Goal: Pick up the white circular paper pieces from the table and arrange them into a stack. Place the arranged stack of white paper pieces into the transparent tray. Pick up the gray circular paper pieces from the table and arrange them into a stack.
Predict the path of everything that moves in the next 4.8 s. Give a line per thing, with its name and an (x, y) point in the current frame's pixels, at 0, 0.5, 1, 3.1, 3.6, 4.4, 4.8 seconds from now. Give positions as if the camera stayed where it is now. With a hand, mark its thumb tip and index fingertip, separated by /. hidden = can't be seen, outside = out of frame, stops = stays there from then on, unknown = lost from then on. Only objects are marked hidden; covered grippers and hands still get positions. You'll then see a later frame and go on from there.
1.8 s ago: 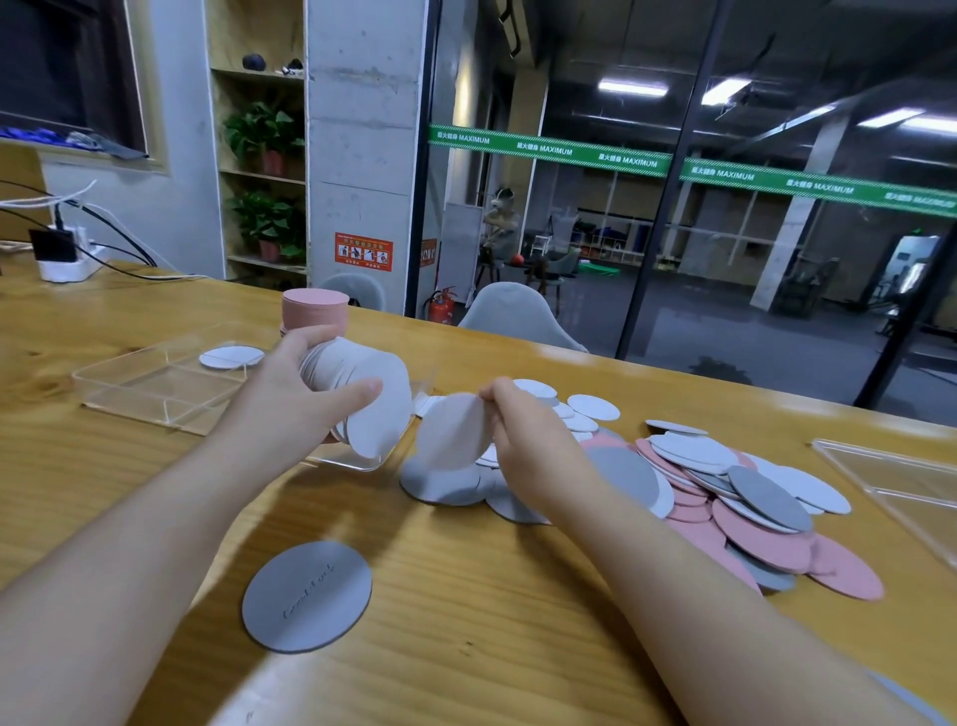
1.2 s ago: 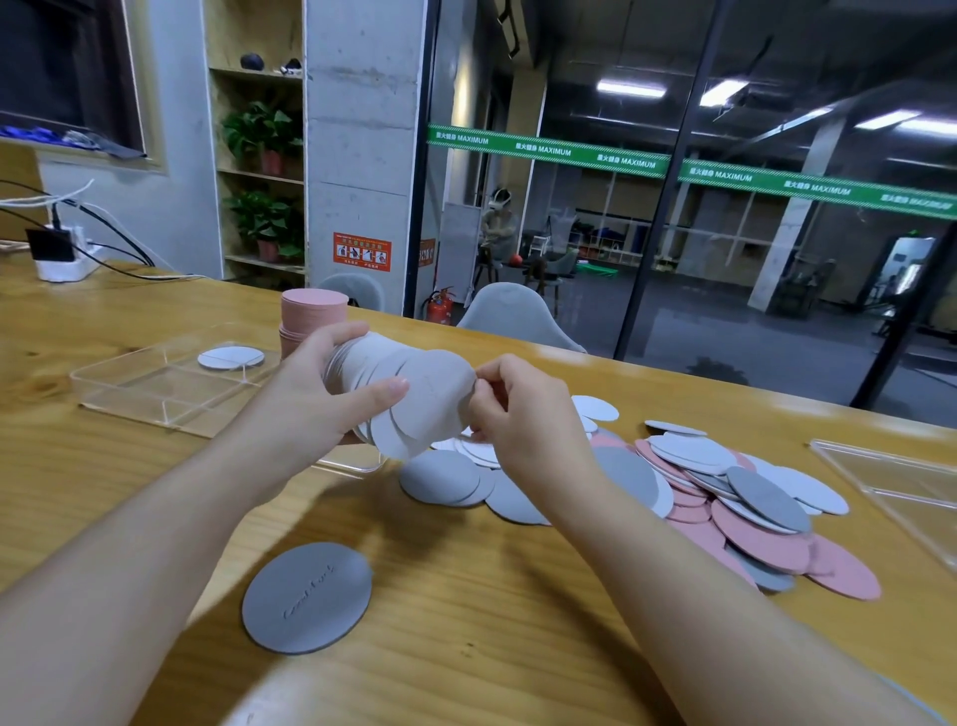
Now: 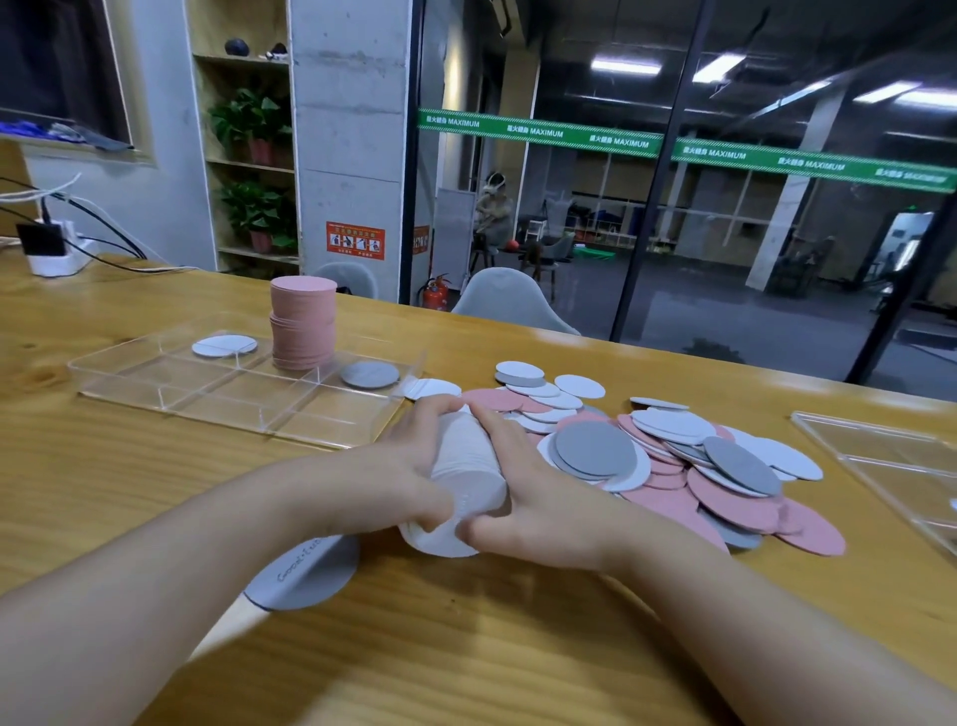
stack of white paper discs: (461, 479) (453, 476) (447, 474) (228, 318) (229, 321) (216, 318) (216, 318)
left hand: (445, 503)/(463, 397) (431, 524)/(439, 399) (445, 520)/(423, 396) (188, 276)/(203, 287) (201, 273)/(177, 275) (206, 265)/(222, 252) (340, 354)/(365, 341)

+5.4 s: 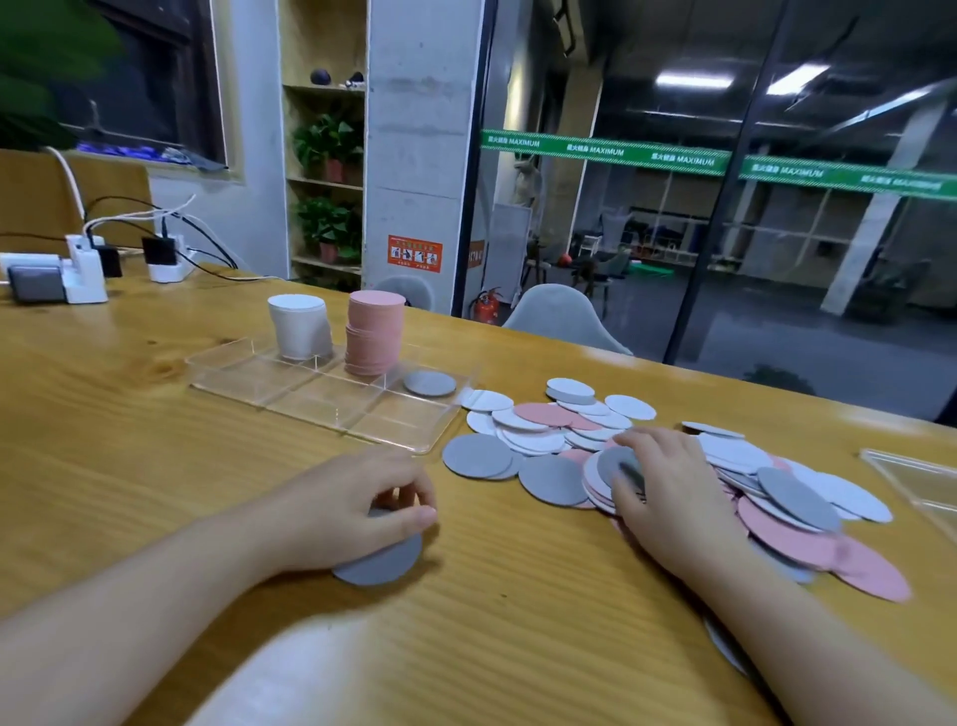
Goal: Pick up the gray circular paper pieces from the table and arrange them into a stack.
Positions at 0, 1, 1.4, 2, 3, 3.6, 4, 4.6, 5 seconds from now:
gray paper disc stack: (378, 551) (492, 489) (494, 488) (478, 488) (516, 448) (504, 423) (493, 429) (527, 445) (512, 434)
overlapping gray paper discs: (480, 457) (503, 472) (504, 474) (488, 484) hidden hidden hidden hidden hidden
gray paper disc: (621, 467) (627, 469) (619, 472) (618, 462) (586, 454) hidden hidden hidden hidden
gray paper disc: (553, 479) (553, 479) (553, 479) (553, 479) (553, 479) (553, 479) (549, 483) (555, 472) (526, 437)
left hand: (434, 516)/(437, 513) (544, 454)/(504, 450) (541, 445)/(506, 437) (515, 442)/(505, 414) (525, 421)/(548, 422) (504, 409)/(522, 376) (490, 409)/(503, 391) (550, 449)/(575, 416) (520, 421)/(537, 386)
right hand: (620, 477)/(617, 442) (593, 472)/(626, 426) (590, 466)/(614, 419) (586, 476)/(613, 418) (599, 440)/(585, 440) (561, 464)/(571, 426) (538, 488)/(552, 433) (536, 499)/(553, 415) (539, 499)/(564, 422)

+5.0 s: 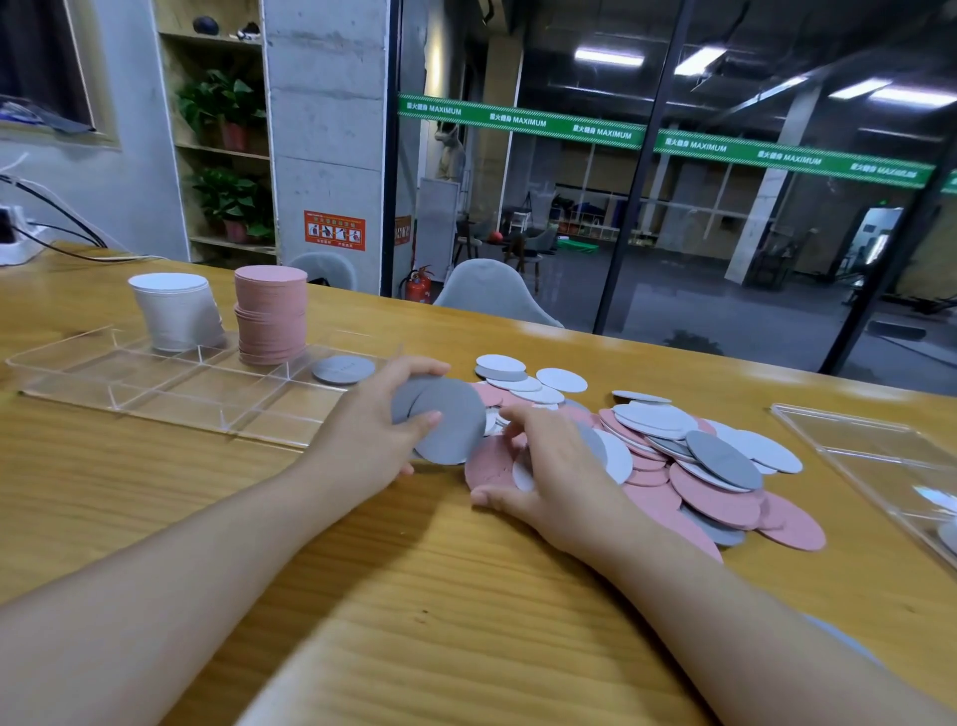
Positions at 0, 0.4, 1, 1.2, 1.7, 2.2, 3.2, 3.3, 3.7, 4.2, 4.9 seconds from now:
gray paper disc stack: (435, 419) (468, 434) (456, 441) (459, 443) (509, 471) (599, 499) (601, 517) (600, 521) (617, 524) (603, 520) (614, 530)
gray paper disc: (591, 443) (561, 449) (552, 444) (512, 443) (515, 473) hidden hidden hidden hidden hidden hidden
gray paper disc: (722, 460) (722, 460) (722, 460) (722, 460) (722, 460) (714, 454) (659, 489) (638, 508) (616, 523) hidden hidden
gray paper disc: (700, 604) (700, 604) (700, 604) (700, 604) (700, 604) (700, 604) (700, 604) (700, 604) (700, 604) (695, 585) (622, 534)
left hand: (441, 405)/(456, 365) (471, 421)/(490, 373) (445, 421)/(477, 386) (452, 423)/(492, 384) (509, 448)/(544, 405) (586, 467)/(634, 433) (596, 454)/(631, 436) (619, 463)/(642, 447) (613, 503)/(662, 466) (599, 498)/(651, 467) (611, 518)/(659, 479)
right hand: (466, 489)/(490, 402) (544, 445)/(571, 413) (567, 414)/(566, 415) (535, 427)/(544, 433) (583, 431)/(573, 432) (703, 448)/(729, 420) (674, 459)/(670, 456) (658, 472)/(663, 470) (671, 558)/(663, 513) (684, 552)/(691, 529) (727, 586)/(716, 567)

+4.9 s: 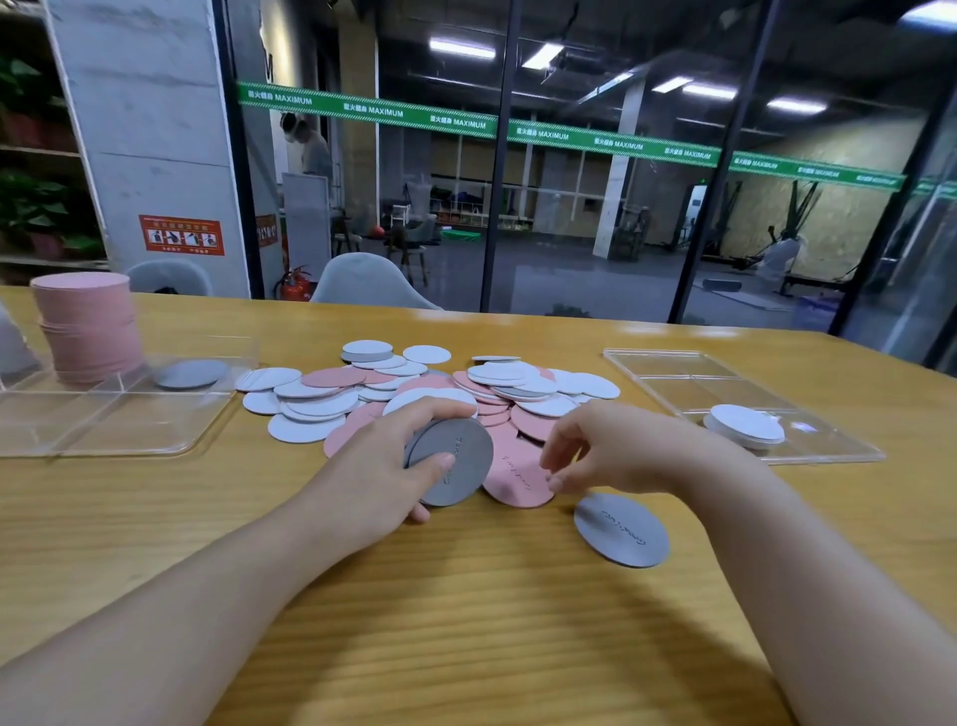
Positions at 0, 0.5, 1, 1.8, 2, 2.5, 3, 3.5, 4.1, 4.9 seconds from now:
gray paper disc stack: (450, 461) (448, 460) (448, 460) (449, 462) (448, 463) (445, 462) (418, 429) (435, 440) (443, 441) (428, 452)
gray paper disc: (621, 528) (620, 530) (584, 509) (450, 462) hidden hidden hidden hidden hidden hidden
gray paper disc: hidden (547, 449) (547, 449) (547, 449) (547, 449) (536, 446) (514, 430) (469, 429) (448, 442) hidden
gray paper disc: hidden hidden hidden hidden hidden hidden (509, 450) (509, 450) (509, 450) (491, 440)
left hand: (450, 453)/(478, 411) (451, 450)/(481, 408) (437, 452)/(480, 409) (450, 451)/(481, 411) (450, 452)/(481, 411) (447, 451)/(481, 408) (414, 416)/(444, 370) (449, 414)/(460, 374) (437, 428)/(462, 379) (428, 435)/(439, 411)
right hand: (544, 486)/(536, 475) (611, 540)/(577, 490) (562, 477)/(567, 471) (533, 439)/(536, 441) (566, 456)/(557, 452) (533, 447)/(524, 443) (538, 412)/(530, 425) (507, 418)/(507, 420) (530, 453)/(520, 433) (522, 421)/(515, 422)

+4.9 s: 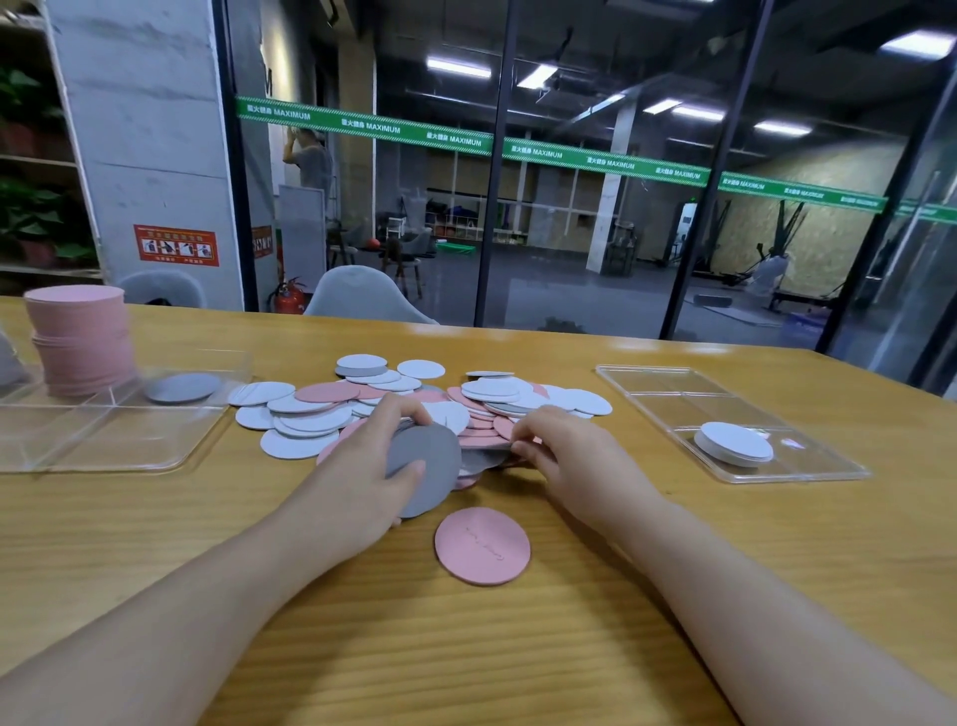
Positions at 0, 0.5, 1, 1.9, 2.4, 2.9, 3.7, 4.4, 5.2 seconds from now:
gray paper disc stack: (422, 470) (420, 469) (436, 475) (432, 472) (410, 452) (398, 431) (302, 413) (301, 410) (295, 406)
gray paper disc: (484, 458) (481, 442) (436, 475) hidden hidden hidden hidden hidden hidden
gray paper disc: hidden hidden hidden (496, 411) (508, 399) (439, 434) (302, 413) hidden hidden
left hand: (422, 452)/(433, 428) (421, 438)/(448, 421) (443, 463)/(466, 421) (439, 462)/(459, 418) (412, 439)/(442, 398) (446, 443)/(437, 387) (310, 405)/(320, 365) (308, 404)/(316, 365) (300, 398)/(308, 354)
right hand: (515, 438)/(508, 440) (512, 418)/(512, 433) (496, 434)/(484, 427) (514, 406)/(509, 416) (525, 383)/(529, 388) (470, 401)/(468, 408) (387, 355)/(385, 362) (337, 373)/(370, 377) (385, 323)/(384, 339)

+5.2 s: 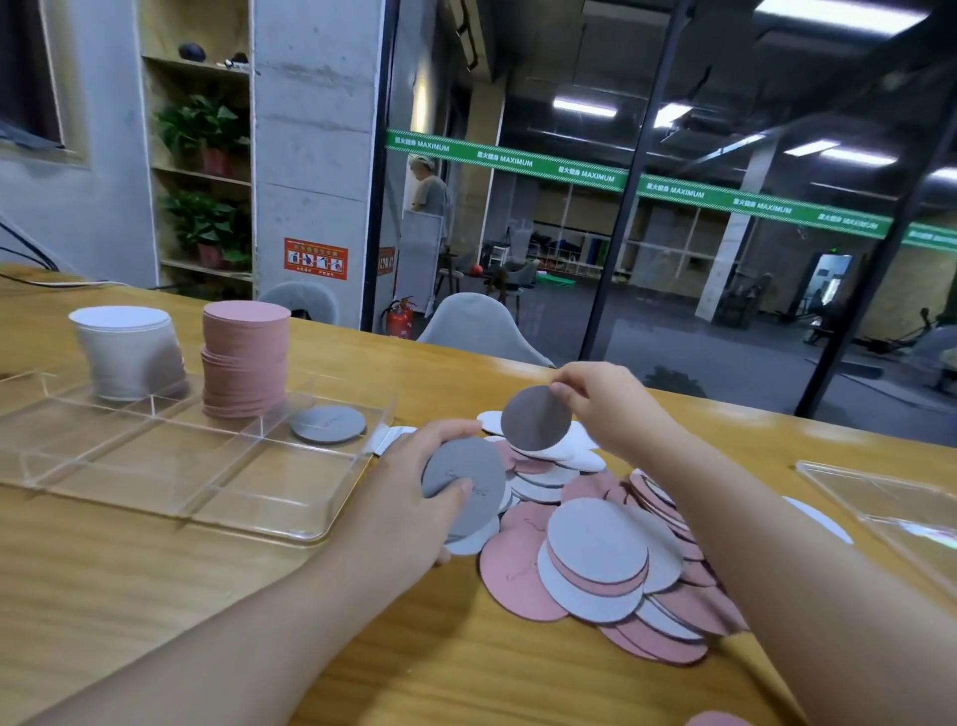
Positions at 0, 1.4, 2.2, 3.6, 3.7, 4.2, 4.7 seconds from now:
gray paper disc stack: (465, 485) (486, 490) (487, 494) (463, 484) (457, 488) (445, 476) (410, 516)
gray paper disc: (535, 418) (496, 489) (497, 491) hidden hidden hidden hidden
gray paper disc: hidden hidden (607, 467) (520, 440) (500, 452) (459, 481) hidden
left hand: (467, 471)/(492, 423) (483, 478)/(505, 434) (484, 479)/(507, 439) (459, 458)/(477, 423) (462, 448)/(479, 420) (447, 460)/(436, 420) (411, 501)/(434, 428)
right hand: (559, 380)/(554, 400) (611, 470)/(611, 480) (600, 464)/(618, 474) (544, 409)/(539, 418) (531, 423)/(525, 430) (463, 446)/(451, 421) (438, 506)/(429, 441)

